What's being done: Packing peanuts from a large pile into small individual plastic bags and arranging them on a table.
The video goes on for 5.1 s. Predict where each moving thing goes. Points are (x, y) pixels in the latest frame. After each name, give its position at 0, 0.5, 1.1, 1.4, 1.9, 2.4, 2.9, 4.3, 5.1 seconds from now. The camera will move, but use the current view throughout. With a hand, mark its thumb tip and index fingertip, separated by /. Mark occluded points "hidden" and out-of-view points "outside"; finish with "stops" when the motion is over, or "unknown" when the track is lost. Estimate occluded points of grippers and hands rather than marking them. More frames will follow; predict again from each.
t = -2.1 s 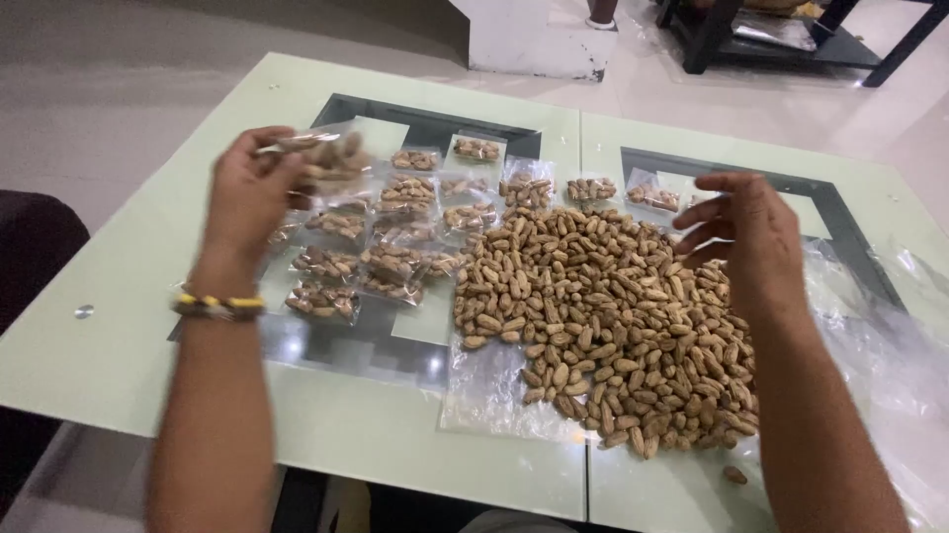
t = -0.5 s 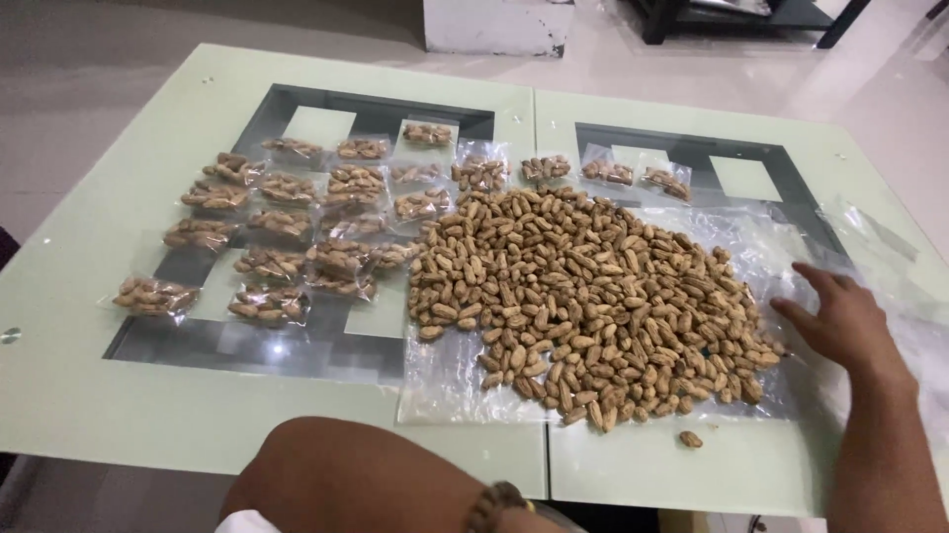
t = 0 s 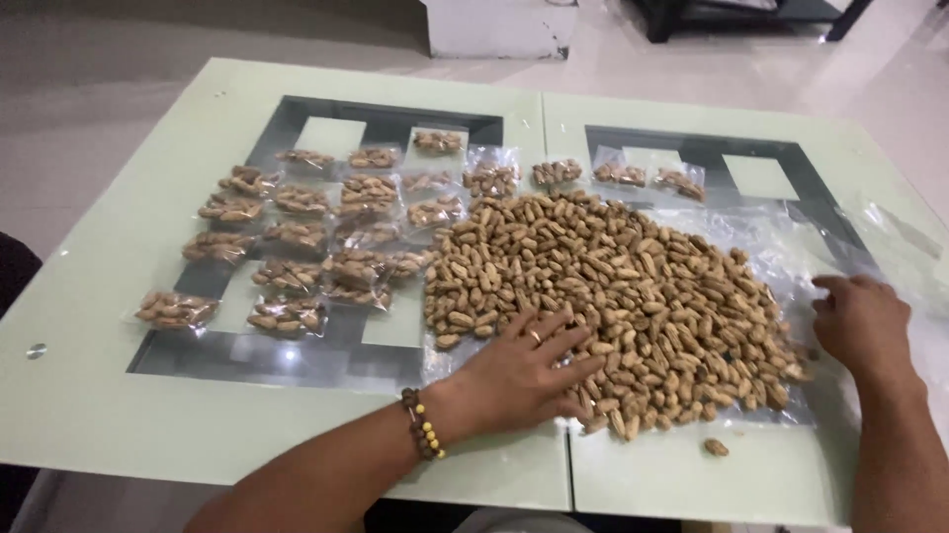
small clear plastic bag: (845, 274) (829, 231) (628, 268) (586, 240) (563, 370) (538, 352) (577, 311) (616, 294) (614, 289)
left hand: (588, 418)/(608, 359) (626, 349)/(623, 247) (579, 319)/(586, 303) (528, 236)/(540, 253) (561, 327)/(524, 335) (558, 282)/(518, 321) (580, 303)/(580, 279) (560, 331)/(598, 254) (581, 316)/(582, 240)
right hand: (825, 300)/(815, 283) (893, 210)/(882, 223) (718, 222)/(719, 223) (674, 241)/(679, 243) (618, 339)/(586, 278) (566, 382)/(568, 373) (635, 257)/(617, 288) (627, 308)/(614, 291) (649, 276)/(622, 273)

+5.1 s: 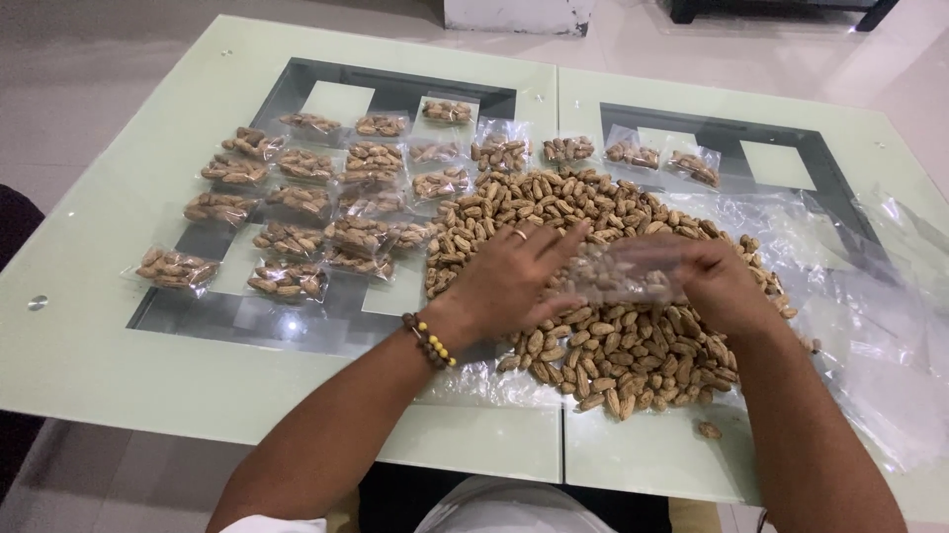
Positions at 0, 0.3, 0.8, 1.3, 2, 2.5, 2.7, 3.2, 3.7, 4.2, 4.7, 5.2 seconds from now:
small clear plastic bag: (618, 274) (581, 219) (587, 222) (601, 239) (610, 265) (537, 206) (537, 207) (561, 225) (624, 280) (635, 277) stops
handful of peanuts: hidden hidden hidden hidden hidden hidden hidden hidden hidden (700, 249) (725, 200) (716, 208)
left hand: (584, 300)/(589, 223) (556, 270)/(540, 183) (554, 266)/(542, 185) (566, 281)/(561, 194) (579, 308)/(583, 222) (571, 261)/(512, 162) (573, 262)/(513, 167) (588, 301)/(533, 186) (568, 298)/(568, 272) (560, 290)/(567, 291) (567, 291)/(568, 296) (567, 286)/(566, 292)
right hand: (656, 263)/(628, 259) (590, 310)/(597, 249) (571, 298)/(563, 281) (704, 216)/(694, 199) (703, 218)/(683, 212) (622, 264)/(624, 249) (583, 314)/(590, 261) (585, 308)/(591, 275) (618, 263)/(616, 258) (713, 199)/(700, 232) (763, 138)/(734, 162) (734, 142)/(729, 170)

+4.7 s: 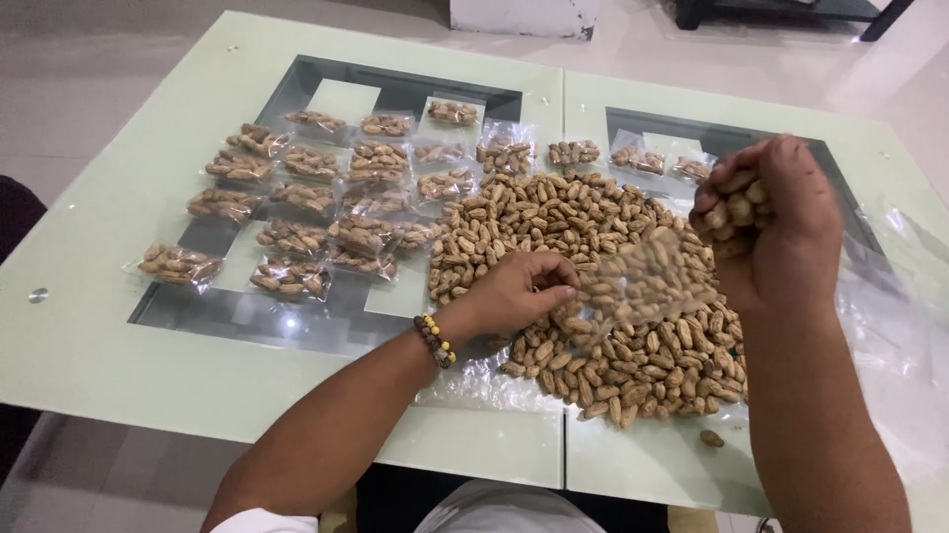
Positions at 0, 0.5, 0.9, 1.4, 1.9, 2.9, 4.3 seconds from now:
small clear plastic bag: (641, 281) (638, 281) (639, 278) (640, 279) (635, 280) (558, 197) (541, 213)
handful of peanuts: (735, 207) (725, 215) (712, 224) (720, 220) (710, 224) (555, 219) (546, 246)
left hand: (572, 295)/(573, 299) (572, 290)/(571, 296) (572, 291)/(570, 295) (572, 290)/(572, 292) (573, 292)/(573, 297) (569, 247)/(554, 207) (515, 206)/(557, 206)
right hand: (776, 145)/(746, 169) (746, 149)/(740, 177) (724, 157)/(719, 178) (719, 158)/(714, 183) (734, 153)/(710, 182) (582, 264)/(587, 241) (597, 247)/(588, 252)

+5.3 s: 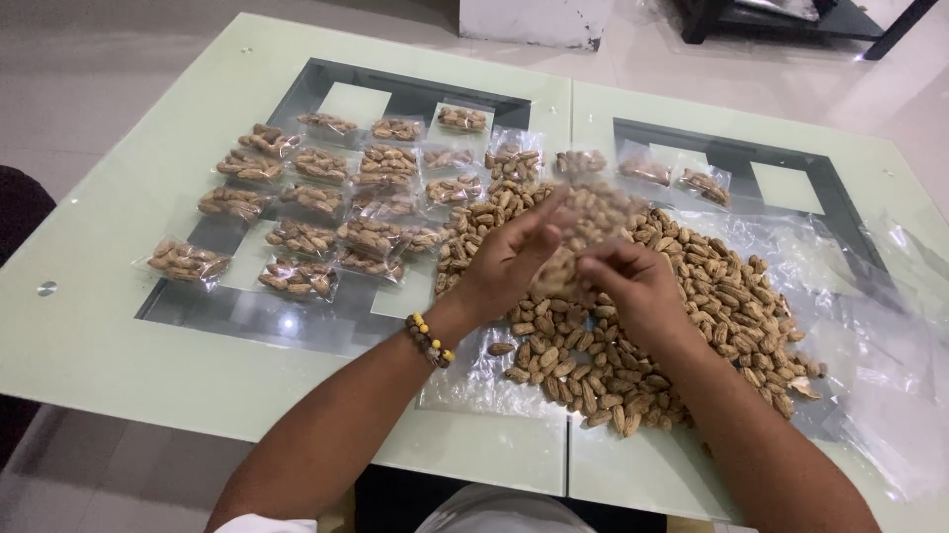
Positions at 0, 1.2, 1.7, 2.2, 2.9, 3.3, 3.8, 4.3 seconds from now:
small clear plastic bag: (583, 237) (595, 251) (590, 237) (587, 241) (573, 272) (573, 270) (609, 255) (602, 215)
handful of peanuts: (560, 271) (566, 267) (564, 281) (566, 289) (548, 304) (548, 310) (592, 296) (573, 266)
left hand: (569, 228)/(582, 190) (556, 275)/(568, 256) (573, 254)/(565, 276) (562, 236)/(578, 263) (563, 255)/(561, 275) (561, 267)/(561, 288) (584, 284)/(586, 279) (571, 259)/(573, 251)
right hand: (584, 264)/(577, 261) (573, 271)/(571, 251) (571, 279)/(570, 272) (579, 259)/(576, 268) (604, 228)/(583, 267) (617, 223)/(590, 252) (674, 203)/(624, 224) (577, 277)/(574, 251)

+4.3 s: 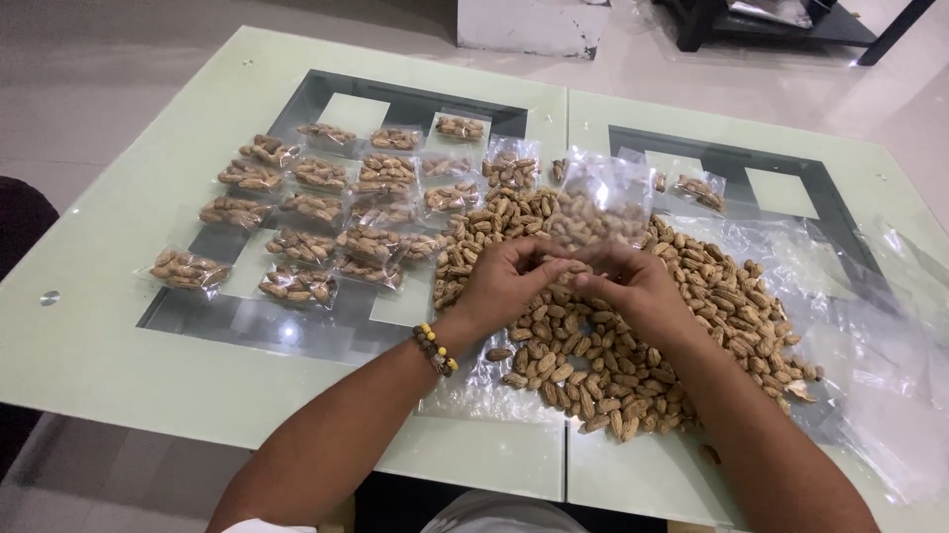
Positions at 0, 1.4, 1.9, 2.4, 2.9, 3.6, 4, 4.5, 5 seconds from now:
small clear plastic bag: (596, 222) (588, 236) (581, 231) (584, 232) (575, 219) (577, 246) (586, 245) (585, 255) (583, 253)
handful of peanuts: (568, 272) (568, 277) (570, 268) (571, 272) (569, 267) (566, 265) (569, 267) (560, 261) (548, 256)
left hand: (566, 266)/(568, 258) (559, 244)/(567, 250) (556, 245)/(564, 248) (553, 242)/(556, 243) (545, 243)/(549, 254) (559, 285)/(553, 217) (557, 255)/(560, 235) (565, 280)/(562, 249) (565, 259)/(561, 237)
right hand: (572, 283)/(570, 257) (593, 260)/(586, 259) (602, 253)/(600, 244) (598, 256)/(585, 243) (607, 249)/(590, 253) (594, 258)/(597, 225) (591, 265)/(594, 238) (569, 274)/(580, 255) (563, 276)/(573, 250)

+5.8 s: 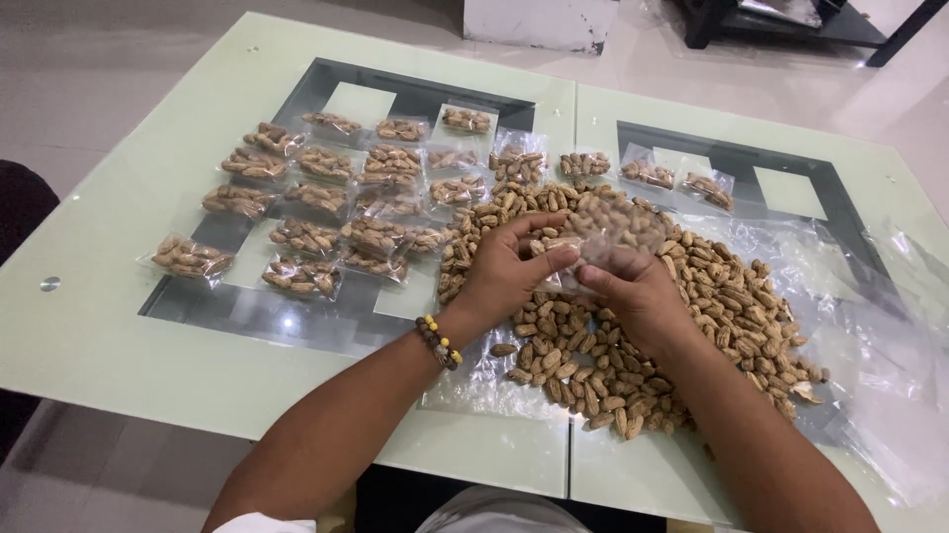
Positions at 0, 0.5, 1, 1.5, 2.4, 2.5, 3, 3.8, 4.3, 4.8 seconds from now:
small clear plastic bag: (598, 246) (591, 253) (584, 277) (592, 278) (575, 286) (575, 287) (569, 281) (580, 276) stops
handful of peanuts: (556, 253) (560, 264) (574, 281) (582, 277) (571, 283) (570, 284) (565, 281) (575, 274) stops
left hand: (581, 253)/(570, 218) (549, 235)/(572, 234) (579, 257)/(584, 243) (584, 283)/(588, 245) (568, 246)/(579, 272) (560, 242)/(578, 268) (554, 232)/(568, 264) (560, 255)/(572, 250) (564, 257)/(575, 255) (558, 256)/(566, 262)
right hand: (584, 271)/(579, 260) (580, 276)/(580, 254) (570, 291)/(576, 250) (589, 264)/(595, 262) (576, 274)/(577, 296) (585, 264)/(583, 298) (595, 264)/(579, 268) (603, 250)/(594, 277) (604, 250)/(592, 255) (615, 252)/(632, 211)

